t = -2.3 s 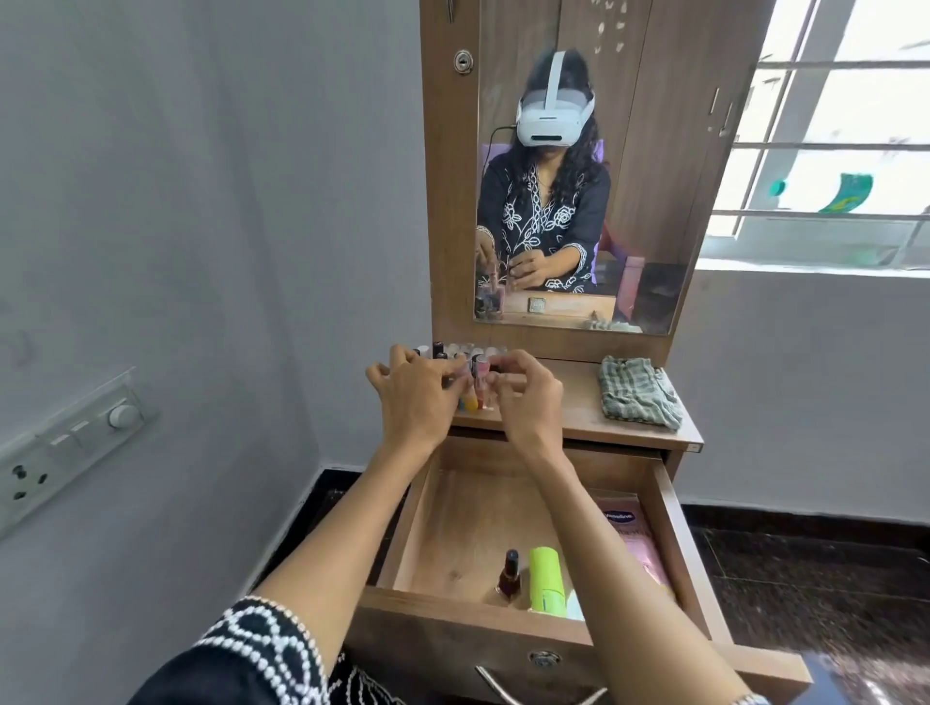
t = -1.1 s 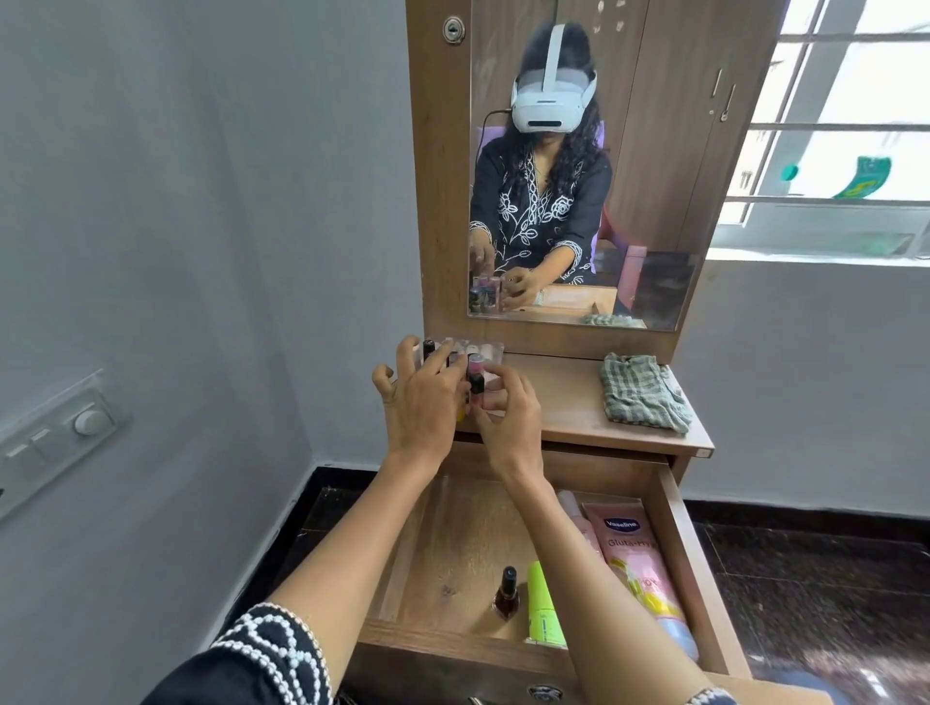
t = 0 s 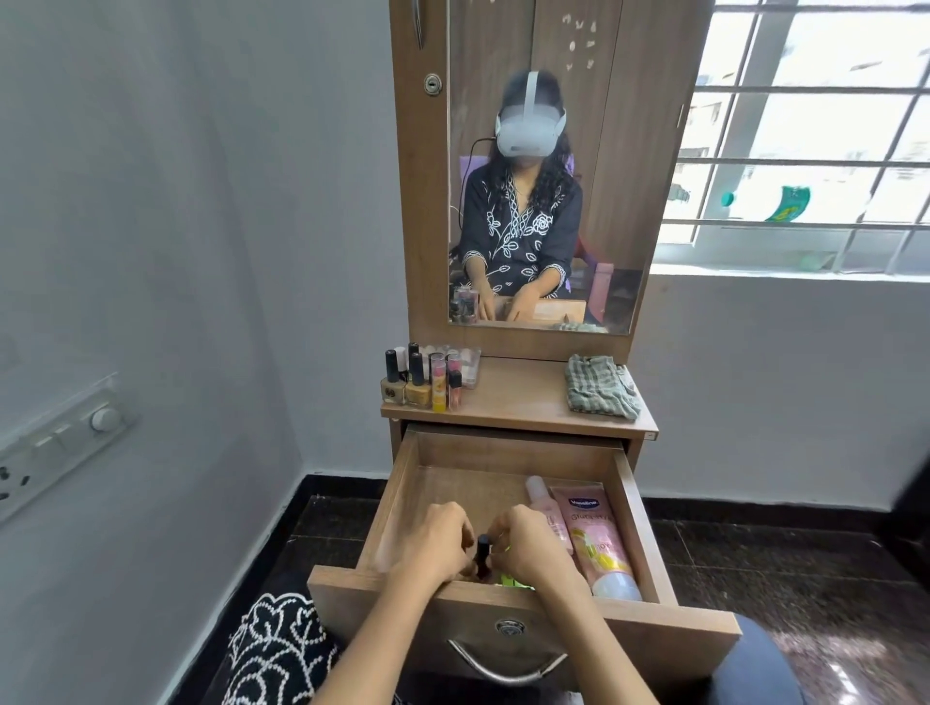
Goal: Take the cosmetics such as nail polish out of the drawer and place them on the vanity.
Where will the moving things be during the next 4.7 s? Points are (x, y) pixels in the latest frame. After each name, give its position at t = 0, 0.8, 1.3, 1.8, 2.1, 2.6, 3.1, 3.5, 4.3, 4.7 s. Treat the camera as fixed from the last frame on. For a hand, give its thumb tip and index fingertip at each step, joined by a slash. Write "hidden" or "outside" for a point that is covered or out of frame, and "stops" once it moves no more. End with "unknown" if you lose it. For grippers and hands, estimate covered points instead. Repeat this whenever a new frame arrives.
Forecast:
dark red nail polish: (482, 557) (485, 502) (492, 385) (480, 379) (476, 379) (471, 385) stops
lime green bottle: (510, 581) (510, 581) (510, 581) (510, 581) (510, 581) (510, 581) (510, 581) (510, 581) (520, 558) (516, 553)
left hand: (472, 552)/(473, 536) (478, 498)/(486, 511) (479, 392)/(485, 377) (477, 389)/(494, 393) (475, 384)/(496, 394) (486, 416)/(484, 393) (475, 428)/(470, 402) (523, 531)/(502, 477) (526, 582)/(514, 521) (521, 585)/(511, 528)
right hand: (496, 556)/(486, 541) (497, 504)/(479, 497) (500, 380)/(492, 370) (492, 390)/(477, 373) (487, 390)/(476, 374) (490, 393)/(487, 382) (531, 418)/(539, 398) (528, 544)/(534, 497) (555, 546)/(546, 519) (553, 545)/(544, 531)

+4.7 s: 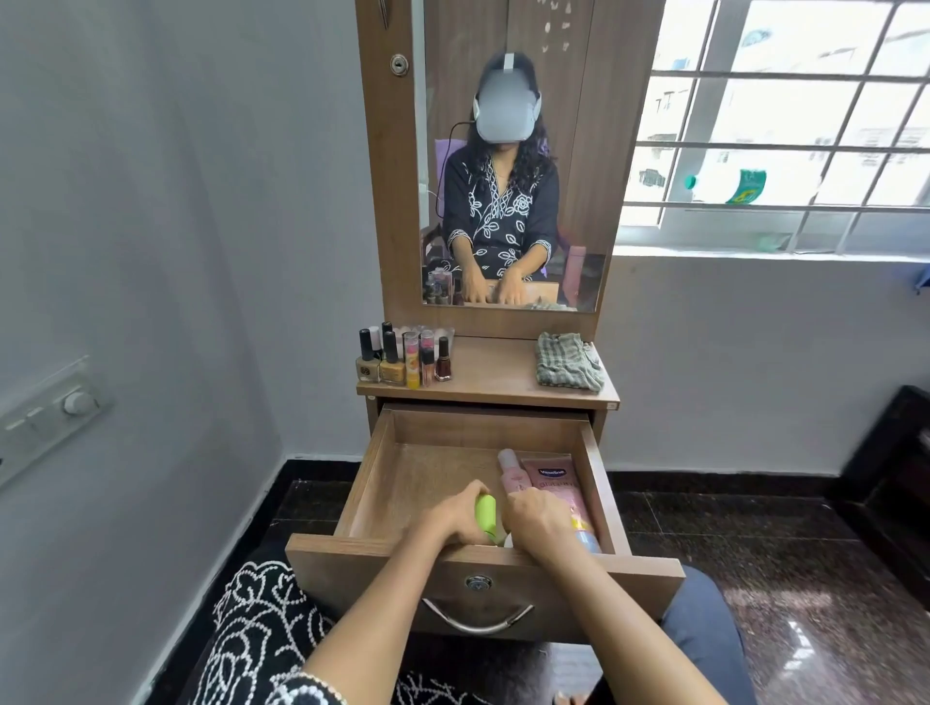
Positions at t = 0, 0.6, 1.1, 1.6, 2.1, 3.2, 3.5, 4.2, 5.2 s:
lime green bottle: (487, 515) (464, 446) (475, 285) (488, 281) (483, 305) (476, 295) stops
round white cream jar: (510, 539) (514, 460) (517, 339) (512, 330) (501, 337) stops
left hand: (491, 543)/(483, 494) (485, 477)/(456, 408) (499, 313)/(469, 261) (499, 312)/(493, 258) (481, 327)/(485, 285) (485, 285)/(500, 250) (497, 336)/(504, 279) (507, 470)/(500, 413) (497, 495)/(502, 488)
right hand: (521, 506)/(514, 494) (506, 472)/(496, 435) (512, 356)/(510, 328) (498, 337)/(507, 317) (484, 344)/(498, 330) (501, 343)/(519, 315) (492, 344)/(505, 318) (531, 469)/(540, 434) (506, 483)/(520, 473)

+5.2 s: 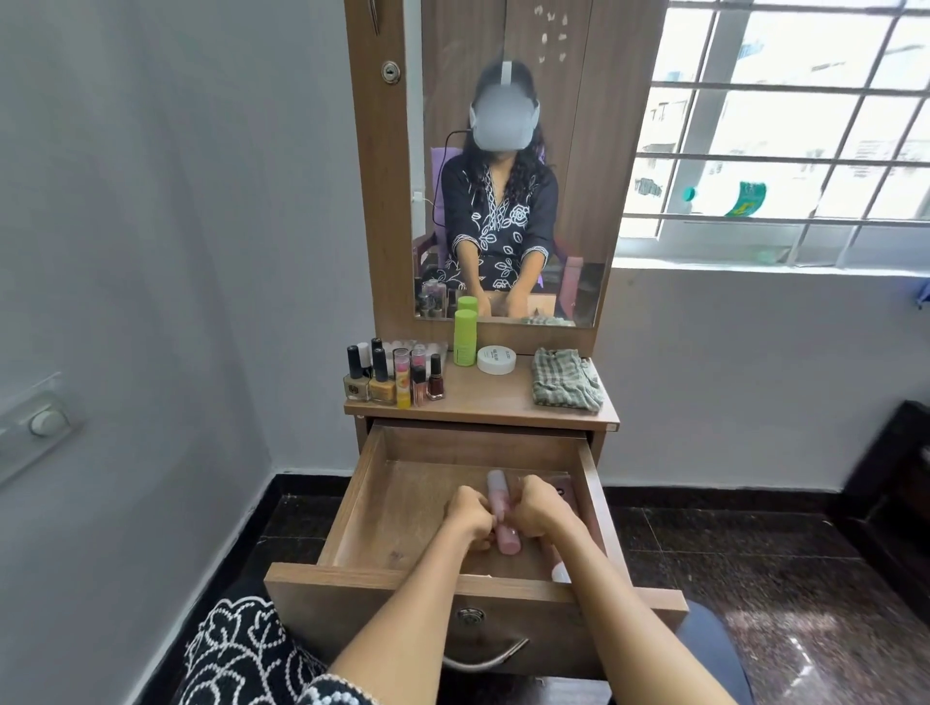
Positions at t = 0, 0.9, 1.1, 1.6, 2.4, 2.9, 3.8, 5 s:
slim pink bottle with pale cap: (503, 513) (478, 332) (471, 319) (464, 334) stops
pink Vaseline lotion tube: (561, 531) (561, 531) (561, 531) (561, 531) (561, 531) (561, 531) (553, 528) (533, 442)
left hand: (491, 521)/(496, 513) (473, 340)/(471, 329) (461, 330)/(460, 322) (462, 343)/(454, 336) (456, 352)/(455, 352) (478, 359)/(477, 355) (536, 511)/(533, 499) (519, 457)/(518, 436)
right hand: (500, 508)/(515, 497) (474, 359)/(478, 330) (466, 344)/(474, 316) (465, 353)/(468, 330) (473, 369)/(476, 347) (508, 383)/(520, 348) (550, 510)/(560, 506) (520, 479)/(546, 441)

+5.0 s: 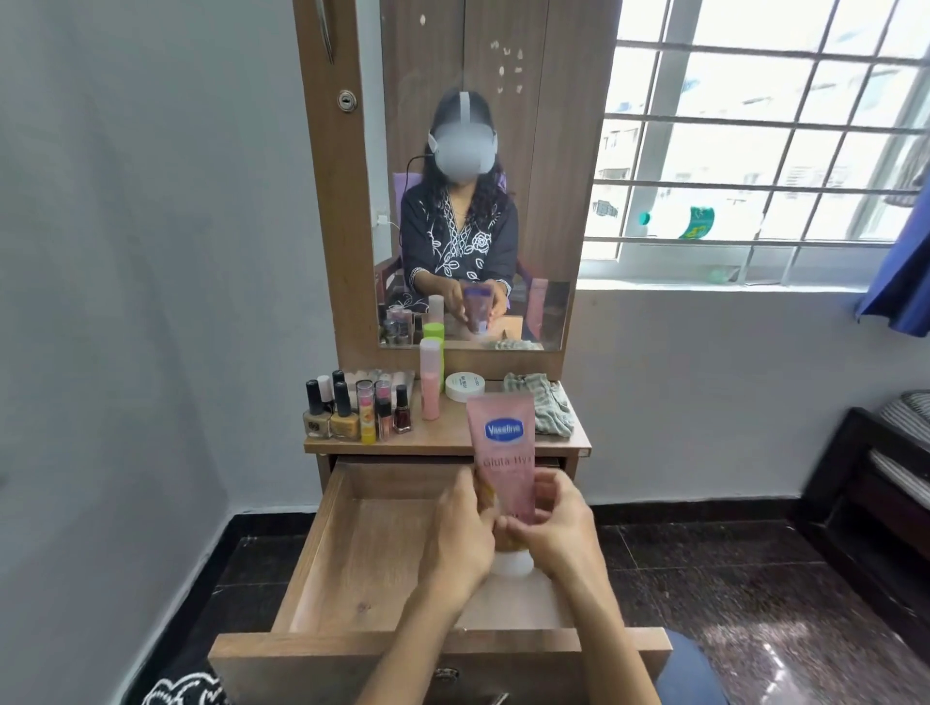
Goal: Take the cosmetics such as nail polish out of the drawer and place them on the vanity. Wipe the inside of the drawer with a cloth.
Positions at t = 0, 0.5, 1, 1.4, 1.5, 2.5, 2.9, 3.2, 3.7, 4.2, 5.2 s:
pink Vaseline lotion tube: (506, 477) (468, 344) (468, 362) stops
green checked cloth: (543, 403) (543, 403) (543, 403) (543, 403) (543, 403) (543, 403) (539, 397) (534, 398) (545, 406) (528, 471) (387, 533)
left hand: (491, 496)/(490, 472) (454, 373)/(456, 352) (459, 386)/(454, 372) (456, 393)/(451, 381) (451, 395)/(445, 384) (524, 385)/(518, 366) (521, 398)/(518, 394) (520, 403)/(523, 407) (528, 414)/(540, 402) (520, 465)/(519, 434) (381, 509)/(376, 521)
right hand: (493, 520)/(519, 477) (469, 380)/(480, 350) (475, 394)/(480, 368) (473, 395)/(480, 368) (474, 399)/(481, 372) (564, 376)/(572, 370) (540, 395)/(563, 395) (540, 401)/(560, 400) (557, 412)/(567, 399) (540, 476)/(522, 470) (383, 500)/(397, 526)

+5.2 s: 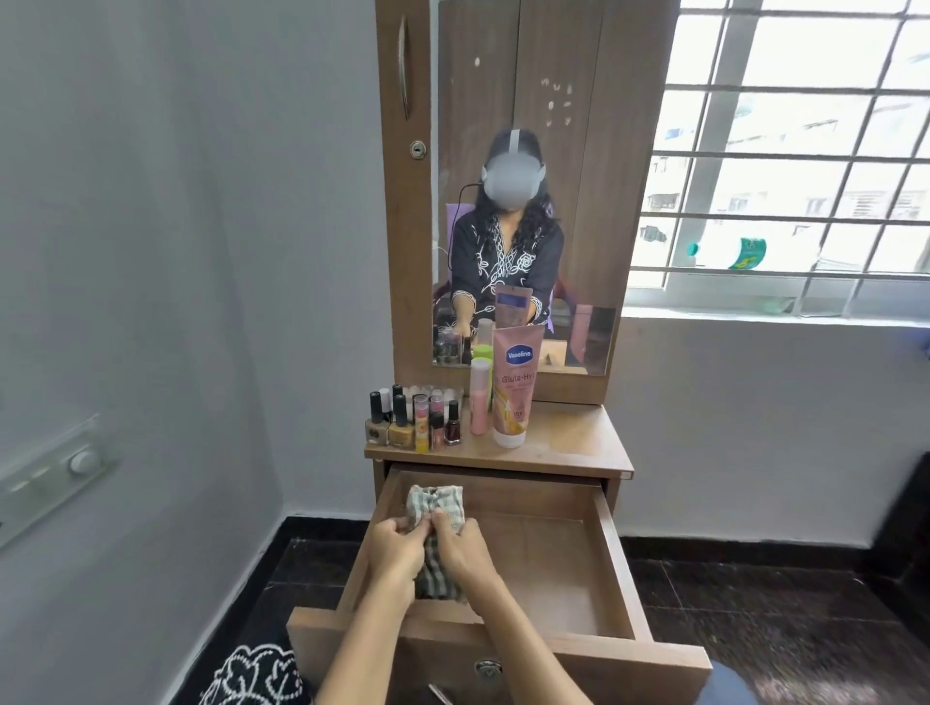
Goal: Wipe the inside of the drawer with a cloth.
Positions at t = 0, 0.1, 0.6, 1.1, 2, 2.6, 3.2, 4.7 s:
green checked cloth: (436, 535) (430, 535) (425, 525) (411, 525) (421, 558) (408, 551) (405, 535) (433, 578)
left hand: (431, 513)/(426, 524) (428, 514)/(422, 525) (404, 501)/(396, 505) (362, 522)/(365, 516) (356, 541)/(361, 520) stops
right hand: (433, 504)/(443, 531) (434, 503)/(441, 524) (436, 510)/(442, 521) (423, 540)/(421, 523) (435, 547)/(419, 524) (418, 545)/(397, 527) (418, 530)/(406, 509) (413, 540)/(405, 516)

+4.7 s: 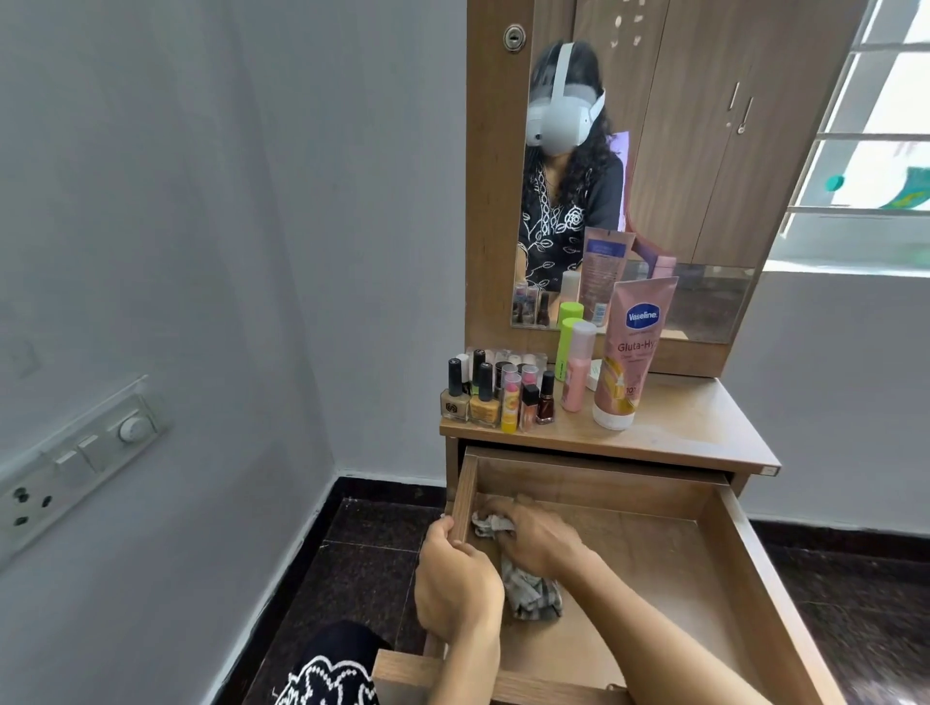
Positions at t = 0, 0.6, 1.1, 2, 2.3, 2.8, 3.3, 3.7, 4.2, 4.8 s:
green checked cloth: (523, 576) (512, 564) (533, 594) (530, 573) (513, 541) (517, 532) (514, 581) (528, 614) (532, 589) (533, 603)
right hand: (499, 530)/(485, 500) (496, 509)/(486, 498) (508, 561)/(480, 533) (502, 553)/(476, 528) (499, 511)/(484, 490) (546, 558)/(507, 539) (540, 560)/(511, 555) (523, 605)/(501, 581) (516, 569)/(495, 544) (527, 601)/(487, 558)

